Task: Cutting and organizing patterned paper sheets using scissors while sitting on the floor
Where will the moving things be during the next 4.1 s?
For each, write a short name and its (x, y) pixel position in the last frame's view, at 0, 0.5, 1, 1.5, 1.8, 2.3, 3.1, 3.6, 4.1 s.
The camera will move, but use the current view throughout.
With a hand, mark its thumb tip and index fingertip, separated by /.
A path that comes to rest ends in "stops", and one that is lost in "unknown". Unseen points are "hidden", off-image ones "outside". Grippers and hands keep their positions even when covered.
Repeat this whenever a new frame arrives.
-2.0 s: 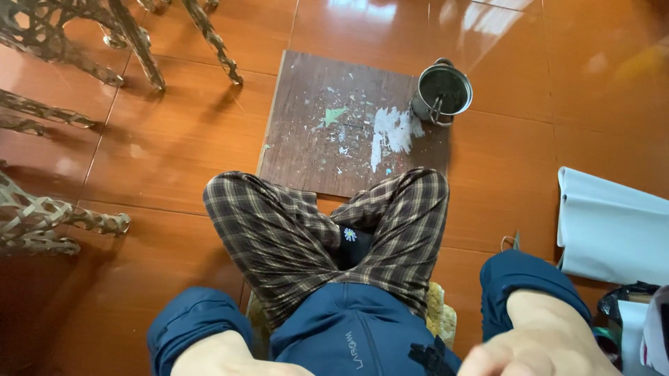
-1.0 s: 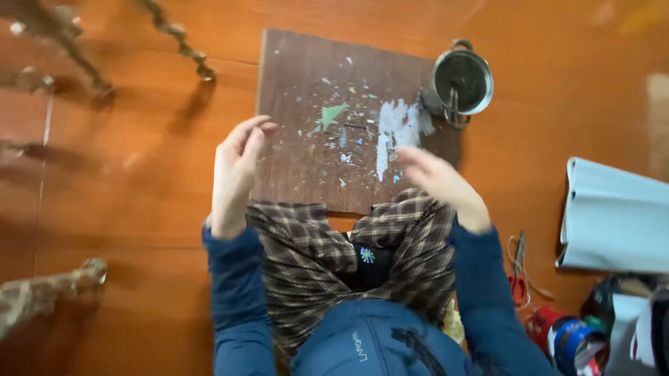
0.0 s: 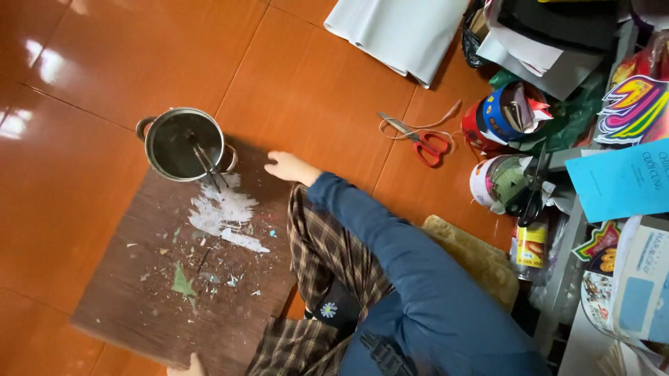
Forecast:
folded white paper stack: (399, 29) (399, 29) (407, 35) (388, 9) (337, 14) (330, 5) stops
floral patterned paper sheet: hidden hidden hidden outside outside outside (413, 74) (226, 175) (99, 244)
left hand: (197, 327)/(181, 333) (337, 211)/(332, 195) (346, 200)/(341, 187) (345, 192)/(340, 181) (346, 194)/(342, 181) (350, 197)/(346, 185) (370, 197)/(367, 190) (340, 223)/(334, 213) outside

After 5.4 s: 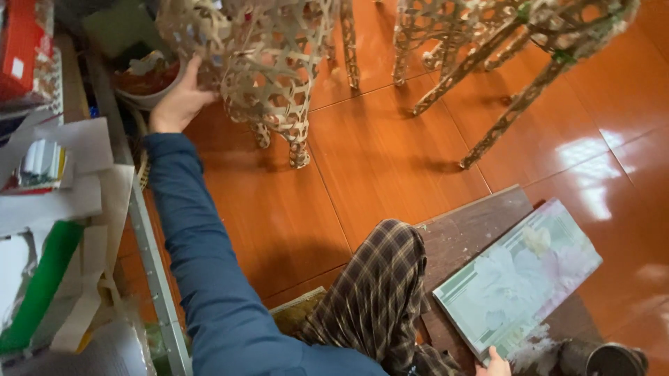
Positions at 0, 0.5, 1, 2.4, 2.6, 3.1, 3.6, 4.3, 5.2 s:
floral patterned paper sheet: (520, 280) (525, 282) (524, 286) (522, 273) (521, 272) (518, 279) (518, 296) (528, 316) (541, 328)
woven bamboo animal frame: (256, 57) (257, 45) (290, 25) (523, 30) (514, 34) (525, 91) stops
left hand: (213, 94)/(197, 53) (239, 118)/(209, 74) (296, 100)/(248, 65) (529, 64)/(501, 42) (532, 65)/(498, 44) (508, 121)/(499, 89) (387, 271)/(378, 239) (411, 318)/(415, 304) (456, 292)/(451, 277)
right hand: (502, 355)/(501, 356) (498, 346)/(498, 349) (491, 346)/(489, 349) (478, 346)/(478, 345) (479, 347)/(479, 347) (482, 345)/(487, 350) (494, 351)/(505, 353) (474, 372)/outside (465, 317)/(473, 316)

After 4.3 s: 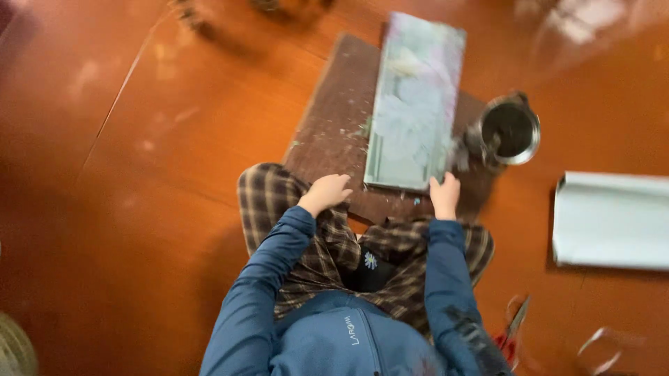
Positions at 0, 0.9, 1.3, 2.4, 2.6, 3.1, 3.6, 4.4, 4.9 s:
floral patterned paper sheet: (415, 104) (422, 105) (388, 90) (369, 96) (382, 91) (379, 84) (399, 65) (402, 128) (402, 128)
metal pot with brush: (506, 133) (506, 133) (506, 133) (573, 144) (583, 139) stops
red-handled scissors: (511, 334) (511, 334) (511, 334) (511, 334) (511, 334) (511, 334) (511, 334) (528, 283) (543, 249)
left hand: (352, 192)/(349, 180) (347, 144)/(341, 137) (319, 130)/(307, 123) (291, 137)/(286, 113) (309, 131)/(311, 116) (378, 137)/(372, 145) (362, 154)/(365, 143) unknown
right hand: (433, 179)/(442, 176) (382, 152)/(390, 146) (329, 165)/(330, 143) (532, 161)/(524, 157) (461, 140)/(463, 140) (365, 166)/(382, 145) (471, 147)/(471, 148) (504, 285)/(511, 281) (524, 228)/(531, 240)

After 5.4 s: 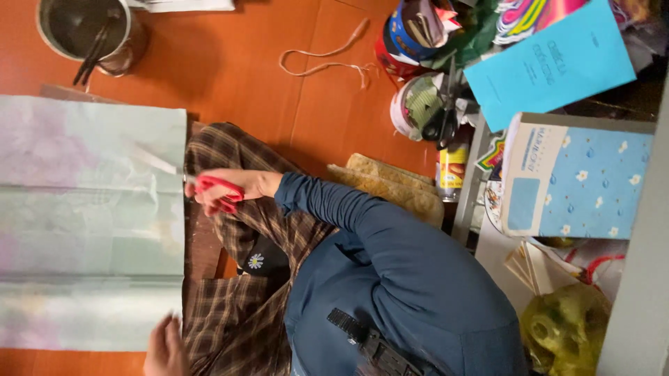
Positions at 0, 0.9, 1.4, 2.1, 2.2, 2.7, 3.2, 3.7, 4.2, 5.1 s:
red-handled scissors: (193, 181) (140, 254) (115, 288) (204, 279) (206, 277) (204, 278) (198, 281) (225, 287) (222, 257) (221, 278)
left hand: (175, 343)/(167, 329) outside outside (253, 375)/outside (250, 370)/outside (251, 370)/outside (248, 373)/outside outside outside outside

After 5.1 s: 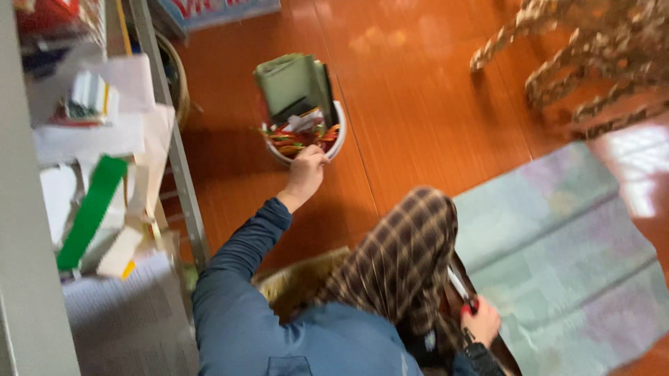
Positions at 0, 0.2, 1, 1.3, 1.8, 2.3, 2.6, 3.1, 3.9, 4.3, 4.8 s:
red-handled scissors: (466, 296) (466, 293) (464, 308) (464, 305) (462, 302) (464, 304) (464, 304) (473, 324) stops
white plastic bucket: (304, 134) (333, 174) (333, 187) stops
bundle of green and assorted papers: (294, 89) (294, 89) (320, 134) (325, 134) (329, 136) (333, 135) (331, 124) (381, 148) (459, 269) (452, 287) (453, 279)
small shiny blue piece: hidden hidden hidden hidden hidden hidden hidden (304, 158) (307, 143) stops
left hand: (319, 160)/(325, 162) (338, 186)/(345, 187) (301, 141)/(300, 140) (316, 157)/(310, 143) (320, 167)/(312, 151) (323, 173)/(318, 151) (320, 147)/(316, 136) (373, 179)/(371, 164) (328, 129)/(334, 109) (311, 139)/(299, 123) (300, 136)/(302, 128)
right hand: (466, 306)/(474, 294) (467, 303)/(476, 290) (464, 313)/(472, 303) (464, 312)/(473, 301) (461, 308)/(470, 298) (467, 312)/(473, 302) (467, 311)/(475, 301) (475, 308)/(484, 293) (455, 292)/(457, 280) (450, 304)/(449, 297) (450, 297)/(451, 290)

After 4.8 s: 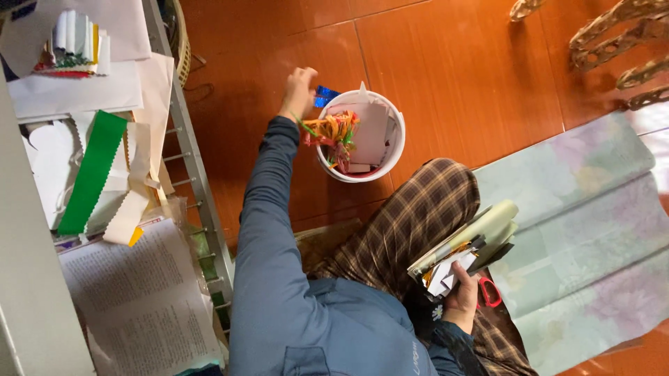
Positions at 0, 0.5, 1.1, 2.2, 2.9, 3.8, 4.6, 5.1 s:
white plastic bucket: (360, 136) (360, 136) (360, 136) (360, 136) (356, 123) (253, 21) outside outside
bundle of green and assorted papers: (463, 249) (462, 248) (456, 232) (447, 230) (454, 239) (462, 236) (459, 235) (446, 245)
small shiny blue piece: (325, 97) (319, 107) (369, 129) hidden hidden (251, 10) stops
left hand: (315, 88)/(319, 79) (318, 118)/(313, 115) (363, 126)/(372, 121) (374, 173)/(364, 162) (377, 148)/(373, 139) (260, 33)/(261, 34) outside (253, 13)/outside
right hand: (458, 266)/(459, 259) (456, 265)/(453, 261) (446, 248)/(455, 244) (439, 244)/(446, 242) (445, 251)/(451, 248) (455, 252)/(458, 245) (450, 251)/(450, 247) (442, 255)/(438, 257)

